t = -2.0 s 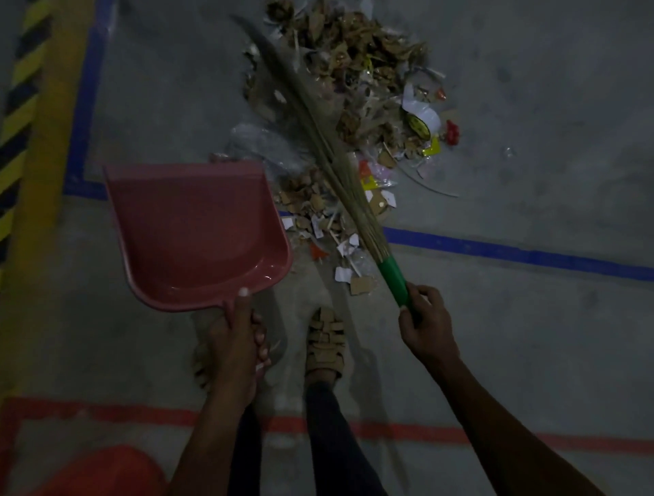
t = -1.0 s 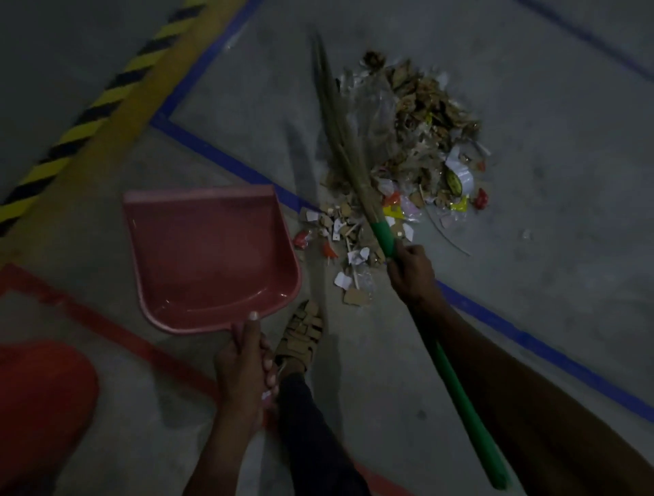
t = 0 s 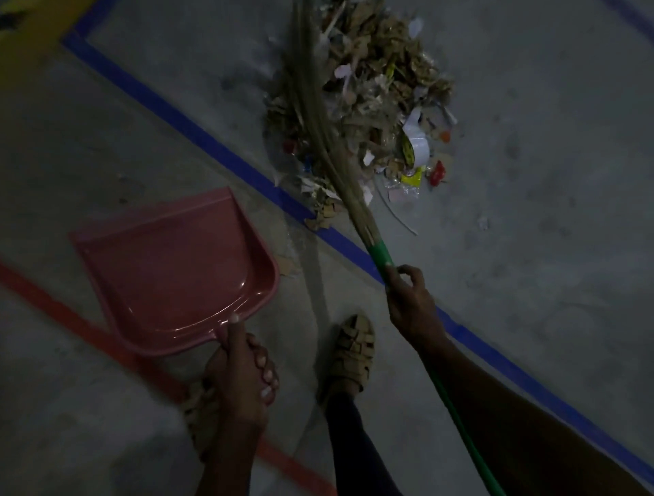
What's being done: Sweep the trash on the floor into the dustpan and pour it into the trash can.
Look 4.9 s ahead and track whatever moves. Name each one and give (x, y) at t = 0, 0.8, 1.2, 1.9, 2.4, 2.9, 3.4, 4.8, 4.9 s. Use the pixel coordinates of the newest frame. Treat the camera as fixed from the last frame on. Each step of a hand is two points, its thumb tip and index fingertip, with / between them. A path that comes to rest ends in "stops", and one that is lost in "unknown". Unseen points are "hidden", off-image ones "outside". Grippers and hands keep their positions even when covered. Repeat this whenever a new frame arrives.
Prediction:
red plastic dustpan: (179, 274) (181, 309) (200, 298) (228, 281) (199, 235) (220, 165) (246, 162) (270, 150) (271, 151)
grass broom with green handle: (363, 220) (368, 227) (343, 265) (385, 248) (370, 201) (355, 138) (370, 138) (345, 187) (354, 188)
bunch of paper, cardboard and plastic scraps: (353, 118) (349, 139) (352, 139) (359, 115) (343, 106) (343, 106) (343, 106) (327, 130) (328, 135)
left hand: (234, 315)/(256, 343) (234, 342)/(263, 368) (249, 337)/(267, 368) (267, 328)/(279, 361) (203, 292)/(196, 331) (216, 201)/(205, 228) (233, 182)/(220, 199) (259, 162)/(236, 176) (259, 162)/(237, 176)
right hand: (390, 292)/(387, 265) (385, 283)/(384, 262) (386, 327)/(377, 306) (411, 331)/(413, 299) (373, 302)/(386, 265) (340, 214)/(360, 189) (345, 191)/(369, 150) (324, 234)/(345, 212) (331, 229)/(354, 212)

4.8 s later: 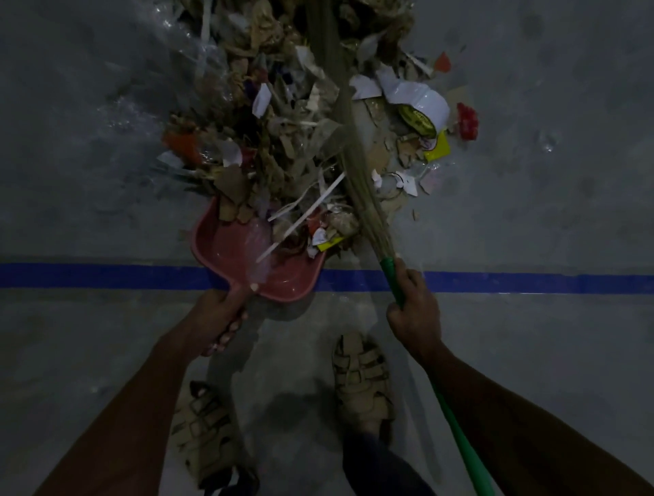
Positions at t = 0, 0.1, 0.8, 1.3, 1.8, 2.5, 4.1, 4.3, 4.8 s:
red plastic dustpan: (257, 251) (259, 251) (258, 231) (270, 229) (238, 246) hidden hidden hidden hidden
grass broom with green handle: (376, 225) (389, 219) (367, 223) (386, 238) (466, 277) hidden hidden hidden hidden
bunch of paper, cardboard and plastic scraps: (291, 153) (295, 158) (290, 163) (302, 144) (302, 91) hidden hidden outside outside
left hand: (256, 278)/(242, 317) (256, 279)/(243, 316) (274, 277)/(240, 292) (290, 288)/(263, 305) (291, 406)/(221, 452) unknown
right hand: (393, 304)/(398, 257) (397, 290)/(410, 250) (391, 293)/(388, 250) (405, 326)/(411, 269) (503, 446)/(513, 337) unknown

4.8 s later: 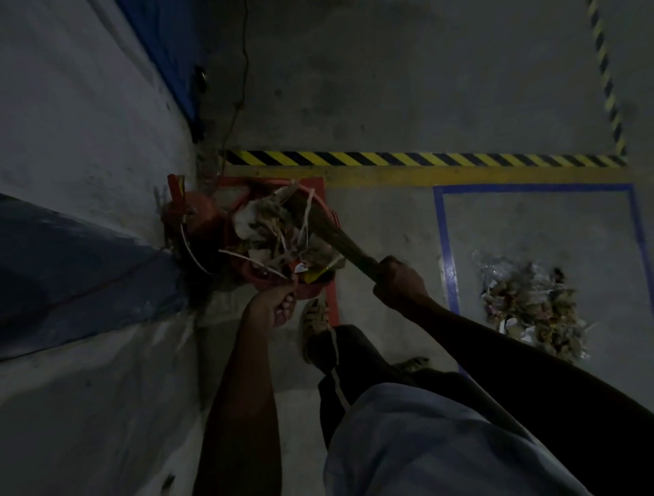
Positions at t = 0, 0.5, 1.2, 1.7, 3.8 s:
red plastic dustpan: (281, 271) (282, 261) (342, 276) (381, 281) (340, 215)
grass broom with green handle: (349, 251) (377, 240) (454, 282) (467, 296) (432, 256)
left hand: (297, 279)/(291, 296) (298, 267)/(292, 284) (357, 299)/(351, 315) (402, 311)/(395, 327) (352, 252)/(352, 263)
right hand: (377, 288)/(380, 274) (411, 286)/(408, 268) (474, 344)/(478, 329) (481, 341)/(484, 320) (420, 273)/(423, 278)

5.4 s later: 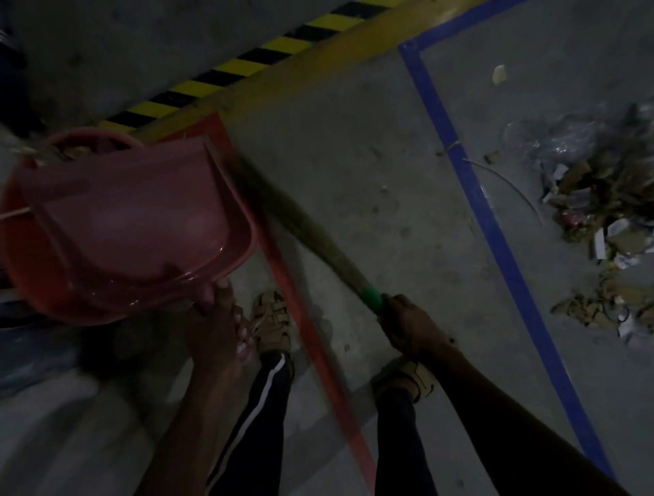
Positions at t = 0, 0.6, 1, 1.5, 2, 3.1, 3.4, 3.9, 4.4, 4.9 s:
red plastic dustpan: (141, 225) (173, 273) (180, 246) (218, 250) (334, 224) (440, 106) (444, 47) (466, 38) (439, 29) (383, 11)
grass broom with green handle: (345, 268) (455, 243) (350, 311) (454, 251) (496, 256) (545, 195) (535, 118) (549, 127) (541, 156) (461, 34)
left hand: (224, 277)/(243, 307) (257, 308)/(271, 346) (263, 287)/(276, 326) (293, 297)/(304, 333) (383, 279)/(381, 318) (461, 176)/(449, 202) (457, 119)/(443, 147) (469, 107)/(453, 129) (447, 99)/(437, 121) (405, 77)/(394, 100)
right hand: (382, 313)/(384, 296) (462, 292)/(472, 287) (396, 343)/(391, 325) (467, 301)/(477, 292) (508, 303)/(515, 301) (538, 249)/(554, 232) (535, 170)/(551, 154) (534, 167)/(543, 170) (530, 206)/(553, 196) (461, 73)/(468, 77)

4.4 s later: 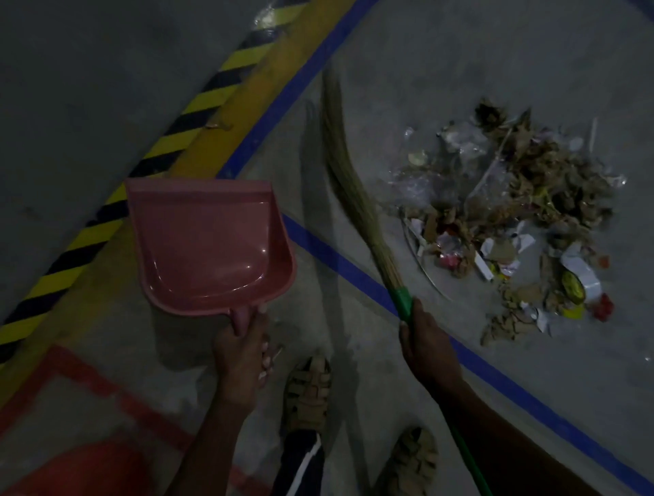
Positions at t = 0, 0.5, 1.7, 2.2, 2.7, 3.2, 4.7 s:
red plastic dustpan: (209, 245) (139, 257) (361, 254) (421, 259) (442, 271) (455, 261) (444, 226)
grass broom with green handle: (386, 264) (248, 193) (485, 306) (551, 304) (566, 284) (543, 284) (523, 258)
bunch of cardboard scraps and plastic wrappers: (496, 184) (496, 184) (499, 183) (485, 185) (476, 185) (470, 182) (457, 174)
left hand: (261, 302)/(262, 335) (204, 303)/(207, 334) (372, 319)/(364, 340) (423, 317)/(411, 343) (437, 311)/(420, 326) (438, 290)/(424, 300) (420, 252)/(405, 257)
right hand: (401, 324)/(416, 298) (270, 230)/(281, 221) (492, 373)/(511, 349) (546, 372)/(569, 352) (549, 340)/(578, 321) (530, 331)/(548, 313) (508, 300)/(535, 279)

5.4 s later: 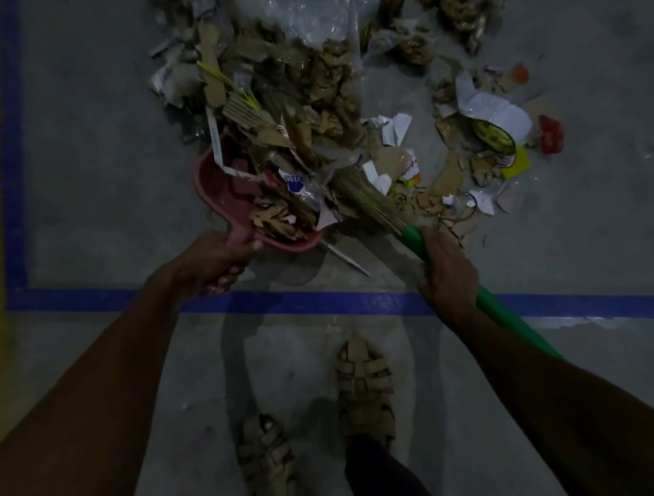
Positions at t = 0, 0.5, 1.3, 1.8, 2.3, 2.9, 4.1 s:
red plastic dustpan: (261, 199) (237, 213) hidden hidden hidden hidden hidden
grass broom with green handle: (386, 217) (405, 245) hidden hidden hidden hidden hidden
bunch of cardboard scraps and plastic wrappers: (281, 138) (249, 132) hidden hidden hidden hidden hidden
left hand: (267, 243)/(237, 263) (250, 286)/(211, 333) unknown
right hand: (424, 280)/(424, 234) (461, 341)/(458, 280) unknown

